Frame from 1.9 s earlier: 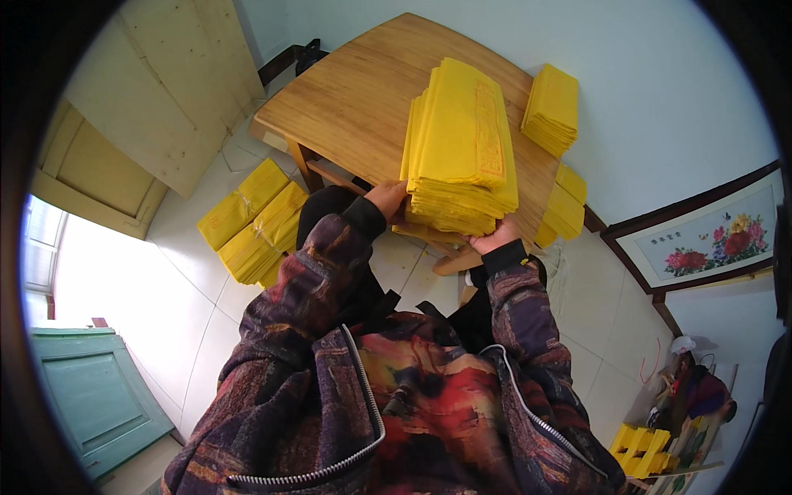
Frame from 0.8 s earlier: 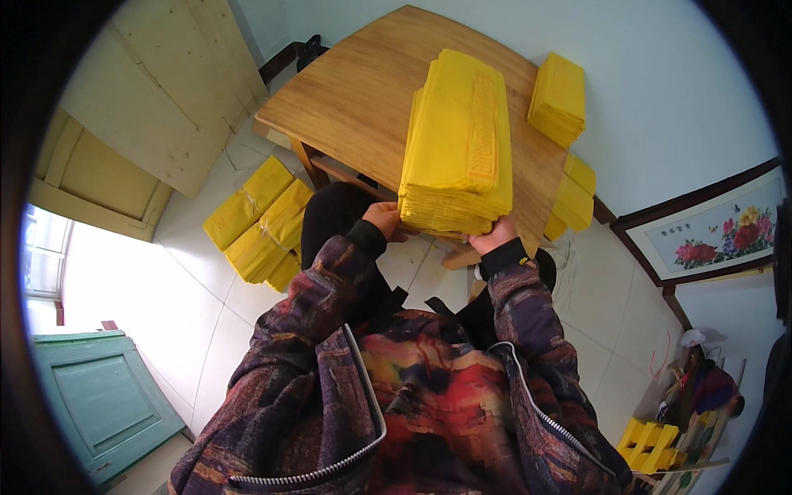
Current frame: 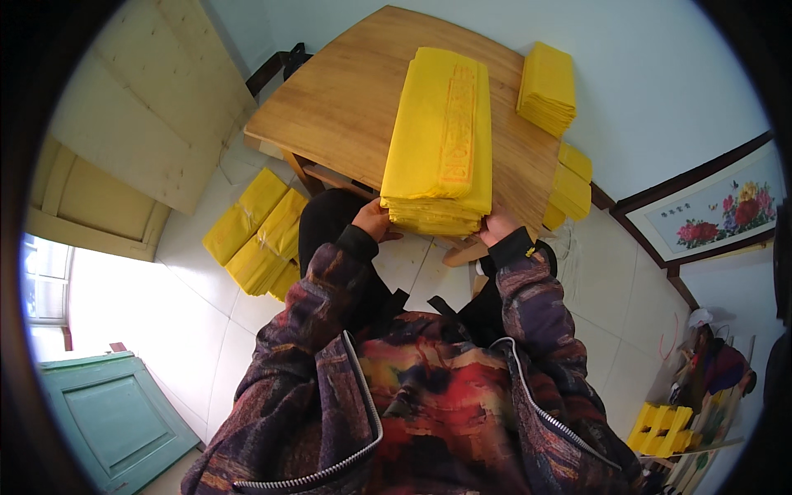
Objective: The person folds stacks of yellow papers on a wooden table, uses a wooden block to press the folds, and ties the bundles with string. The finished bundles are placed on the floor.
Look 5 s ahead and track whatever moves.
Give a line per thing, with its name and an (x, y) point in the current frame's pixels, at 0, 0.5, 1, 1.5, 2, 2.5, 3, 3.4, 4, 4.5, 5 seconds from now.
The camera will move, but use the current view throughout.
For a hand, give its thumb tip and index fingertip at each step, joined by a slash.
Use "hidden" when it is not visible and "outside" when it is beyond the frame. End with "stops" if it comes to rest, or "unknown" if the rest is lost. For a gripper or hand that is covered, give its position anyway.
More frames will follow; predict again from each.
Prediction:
stack of yellow papers with red print: (439, 136) (440, 136) (452, 144) (455, 140) (452, 139) (452, 139) (452, 140) (454, 140) (456, 141) (457, 142) (443, 140)
left hand: (399, 211)/(404, 203) (392, 197)/(386, 188) (406, 134)/(405, 131) (407, 132)/(401, 128) (409, 132)/(399, 127) (410, 131)/(400, 126) (412, 133)/(400, 126) (407, 129)/(402, 126) (413, 123)/(416, 129) (413, 124)/(417, 128) (388, 114)/(386, 114)
right hand: (479, 192)/(465, 191) (490, 158)/(469, 161) (494, 134)/(485, 139) (490, 128)/(482, 133) (486, 127)/(478, 131) (484, 125)/(476, 128) unknown

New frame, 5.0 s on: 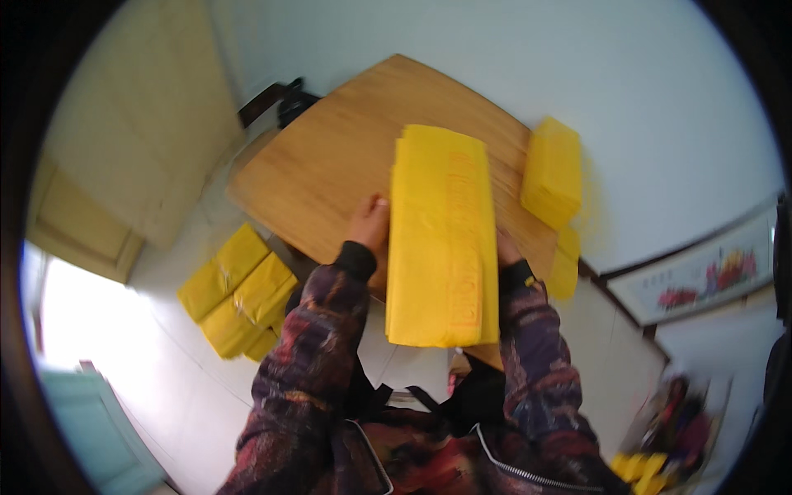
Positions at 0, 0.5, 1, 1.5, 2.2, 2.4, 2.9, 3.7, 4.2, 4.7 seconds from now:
stack of yellow papers with red print: (442, 233) (422, 231) (420, 231) (417, 230) (417, 238) (411, 234) (404, 240) (415, 244) (413, 243) (407, 240)
translucent white plastic string: hidden hidden hidden hidden hidden hidden hidden hidden (489, 306) (551, 308)
left hand: (387, 198)/(384, 193) (392, 208)/(412, 211) (388, 217)/(410, 216) (399, 165)/(411, 170) (418, 202)/(421, 161) (424, 213)/(427, 186) (414, 223)/(415, 190) (431, 233)/(419, 193) (428, 233)/(418, 194) (414, 217)/(411, 184)
right hand: (481, 218)/(468, 220) (480, 224)/(450, 218) (491, 203)/(462, 190) (474, 164)/(459, 158) (450, 206)/(461, 176) (434, 241)/(443, 208) (495, 261)/(492, 230) (491, 307)/(490, 308) (484, 310)/(483, 307) (556, 311)/(552, 306)

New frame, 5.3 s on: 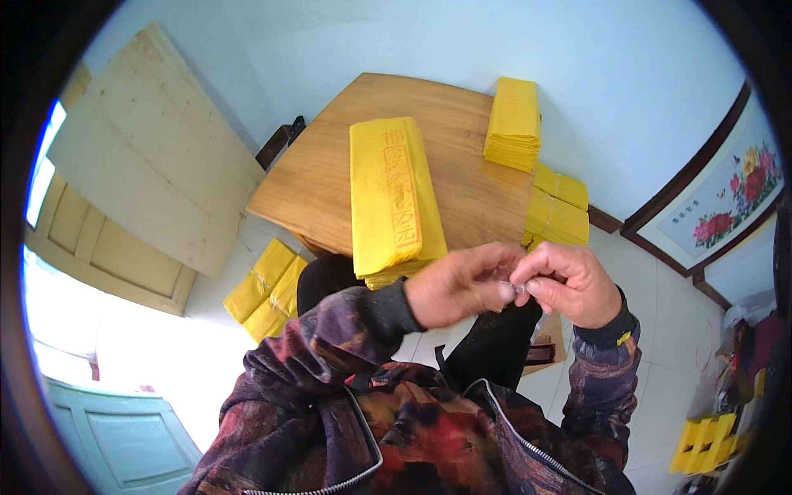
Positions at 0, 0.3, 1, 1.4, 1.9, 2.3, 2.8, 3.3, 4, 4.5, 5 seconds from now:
translucent white plastic string: (519, 288) (424, 349) (409, 316) (416, 284) (439, 281) (447, 280) (458, 290) (457, 297) (481, 236) (479, 229) (353, 215)
left hand: (516, 296)/(530, 257) (393, 356)/(394, 359) (332, 324)/(332, 320) (343, 286)/(341, 291) (353, 284)/(352, 285) (365, 280)/(364, 281) (365, 270)/(386, 273) (369, 271)/(387, 270) (371, 275)/(387, 276) (349, 258)/(353, 256) (314, 208)/(316, 208)
right hand: (534, 286)/(523, 284) (473, 342)/(466, 341) (498, 304)/(506, 304) (500, 276)/(507, 275) (508, 261)/(513, 257) (523, 252)/(528, 252) (530, 264)/(535, 265) (528, 258)/(532, 260) (512, 210)/(516, 213) (506, 216)/(512, 218) (474, 205)/(482, 210)

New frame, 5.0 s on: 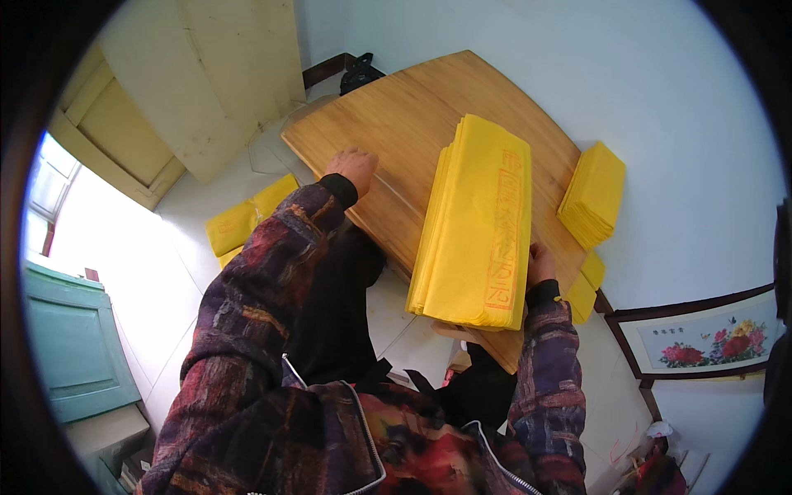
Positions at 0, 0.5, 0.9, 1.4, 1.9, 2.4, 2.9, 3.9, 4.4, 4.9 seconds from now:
translucent white plastic string: (402, 199) (402, 198) (418, 200) (469, 185) (534, 220) (475, 191) (528, 217) (500, 207) (513, 212) (545, 207)
left hand: (364, 171)/(365, 172) (353, 165)/(346, 167) (383, 154)/(381, 161) (453, 188)/(459, 185) (426, 171)/(435, 166) (462, 182)/(464, 183) (476, 220)/(484, 220) (475, 228)/(492, 223) stops
right hand: (522, 250)/(526, 257) (541, 246)/(541, 258) (553, 228)/(547, 237) (542, 224)/(534, 226) (536, 234)/(534, 228) (536, 229)/(534, 230) (527, 227)/(523, 229) (507, 210)/(506, 211) (517, 216)/(515, 221) (542, 216)/(541, 221)

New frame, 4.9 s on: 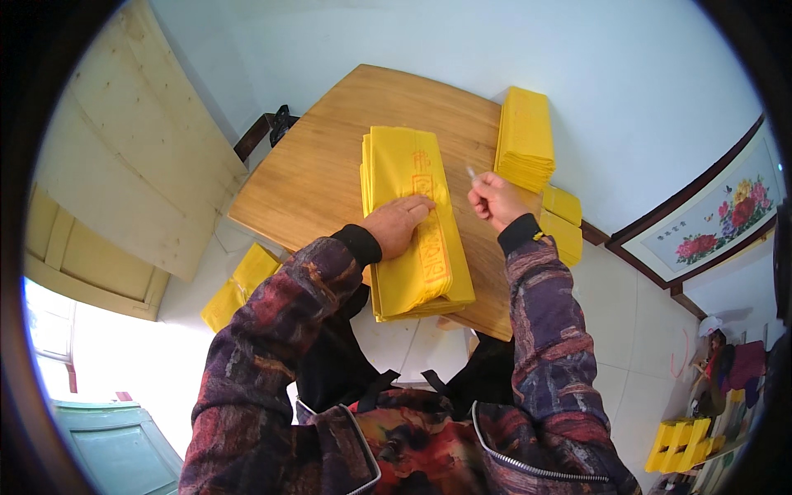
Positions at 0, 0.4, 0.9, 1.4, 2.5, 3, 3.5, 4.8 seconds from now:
translucent white plastic string: (470, 174) (458, 168) (420, 175) (426, 180) (414, 193) (413, 199) (401, 209) (408, 204)
left hand: (411, 226)/(429, 209) (413, 227)/(431, 211) (417, 228)/(431, 210) (414, 220)/(418, 215) (414, 199)/(411, 198) (413, 204)/(412, 193) (372, 204)/(387, 195) (401, 216)/(399, 216)
right hand: (473, 184)/(474, 189) (460, 172)/(462, 177) (423, 181)/(424, 186) (429, 185)/(428, 190) (414, 197)/(414, 200) stops

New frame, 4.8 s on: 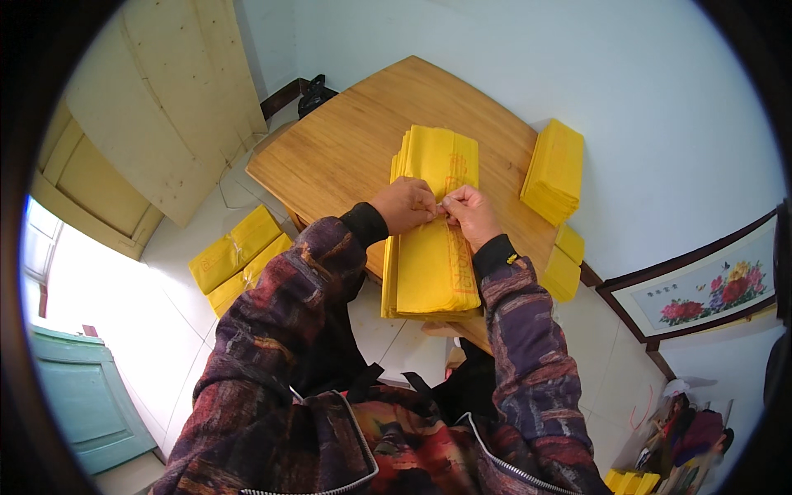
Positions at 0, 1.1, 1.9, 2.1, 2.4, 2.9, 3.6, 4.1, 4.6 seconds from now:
translucent white plastic string: (439, 205) (436, 206) (435, 203) (437, 204) (435, 202) (435, 205) (441, 213) (443, 215) (443, 222)
left hand: (431, 216)/(428, 215) (430, 210)/(432, 205) (434, 203)/(431, 202) (433, 202)/(432, 199) (430, 198)/(430, 195) (427, 198)/(428, 195) (430, 199)/(432, 199) (439, 201)/(443, 203) (435, 205)/(438, 206)
right hand: (445, 198)/(447, 202) (438, 204)/(444, 208) (438, 205)/(442, 208) (437, 205)/(442, 209) (436, 206)/(442, 209) (444, 209)/(450, 209) (454, 222)/(457, 220) (453, 223)/(452, 220) (453, 231)/(459, 230)

